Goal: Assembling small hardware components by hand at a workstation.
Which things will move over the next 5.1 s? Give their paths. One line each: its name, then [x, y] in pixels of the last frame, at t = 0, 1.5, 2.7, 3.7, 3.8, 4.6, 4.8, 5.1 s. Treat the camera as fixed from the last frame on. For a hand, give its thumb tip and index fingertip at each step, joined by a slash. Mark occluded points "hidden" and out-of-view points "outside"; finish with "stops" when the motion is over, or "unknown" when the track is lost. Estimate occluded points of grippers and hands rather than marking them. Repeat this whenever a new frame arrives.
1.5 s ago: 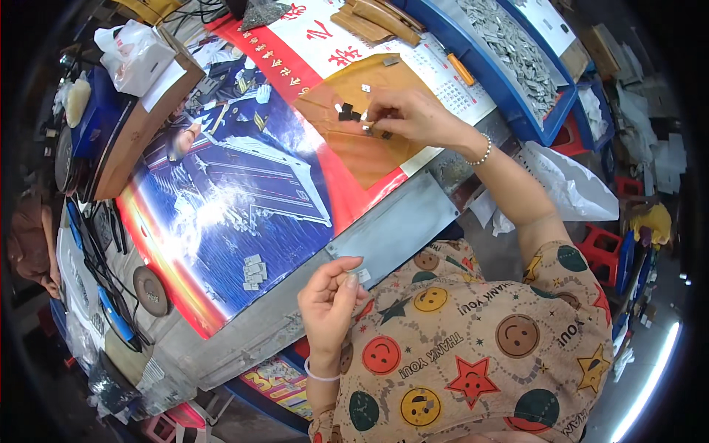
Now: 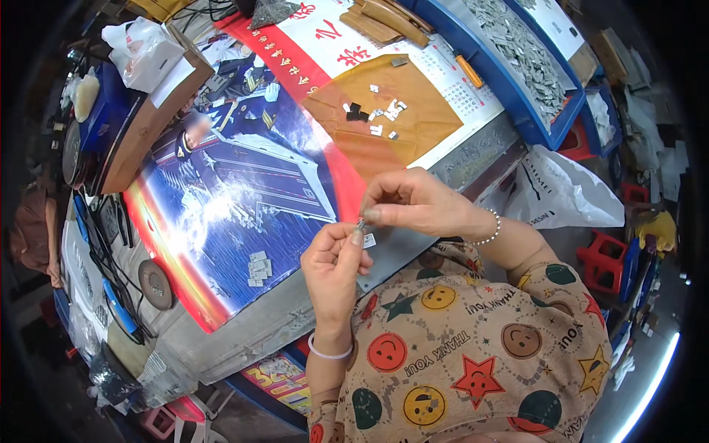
small gray rectangular plate: [368, 239] [357, 243] [373, 260] hidden hidden hidden hidden hidden
left hand: [356, 230]/[360, 229] [357, 252]/[353, 235] [367, 268]/[353, 244] [317, 288]/[292, 280] stops
right hand: [369, 218]/[366, 216] [371, 238]/[372, 231] [377, 249]/[368, 246] [244, 102]/[245, 93] [242, 99]/[242, 91] [239, 95]/[240, 82] stops

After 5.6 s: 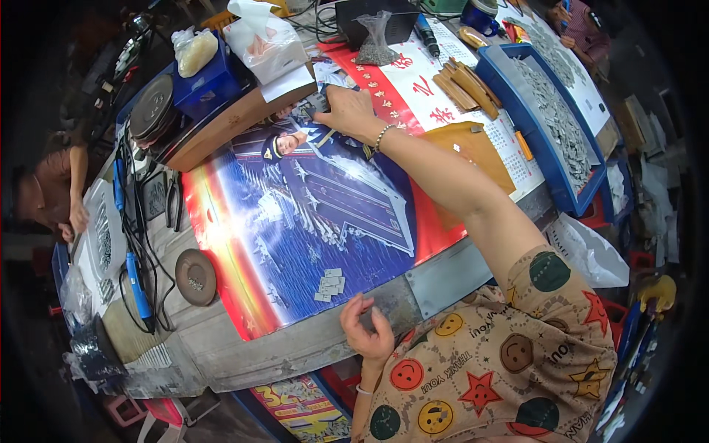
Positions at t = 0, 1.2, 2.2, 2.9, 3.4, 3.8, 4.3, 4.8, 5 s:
small gray rectangular plate: [322, 297] [322, 293] [381, 311] [417, 303] [422, 293] [424, 302] [418, 304] [421, 300] [429, 301]
left hand: [374, 310]/[357, 300] [330, 296]/[311, 284] [376, 310]/[365, 298] [408, 302]/[377, 281] [415, 297]/[412, 284] [420, 296]/[417, 284] [416, 301]/[415, 288] [419, 299]/[419, 287] [426, 296]/[427, 287]
right hand: [319, 117]/[331, 104] [422, 290]/[416, 278] [412, 317]/[406, 307] [424, 299]/[423, 303] [436, 291]/[433, 288] [468, 197]/[470, 192] [452, 186]/[454, 184] [466, 175]/[460, 165] [464, 183]/[461, 183]

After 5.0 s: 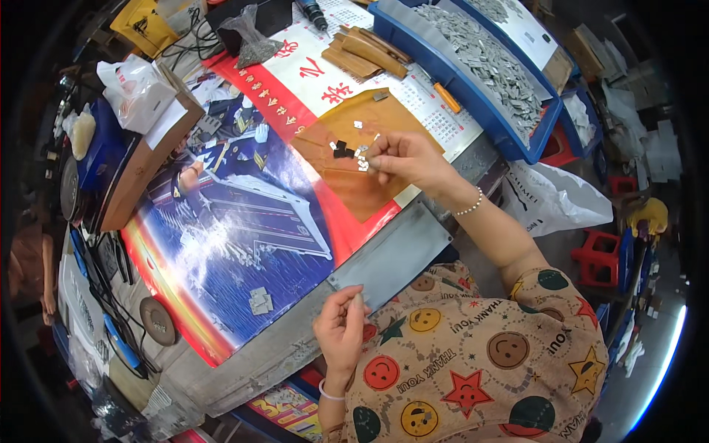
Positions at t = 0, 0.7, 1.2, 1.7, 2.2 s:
small gray rectangular plate: [361, 302] [357, 284] [362, 292] [353, 286] [351, 282]
tiny metal insert: [367, 158] [350, 271] [355, 282] hidden hidden
left hand: [355, 298]/[357, 287] [347, 279]/[349, 278] [352, 289]/[354, 285] [344, 290]/[336, 273] [335, 291]/[332, 279]
right hand: [372, 162]/[369, 163] [352, 260]/[347, 267] [360, 281]/[359, 278] [363, 278]/[364, 275] [359, 262]/[361, 260]

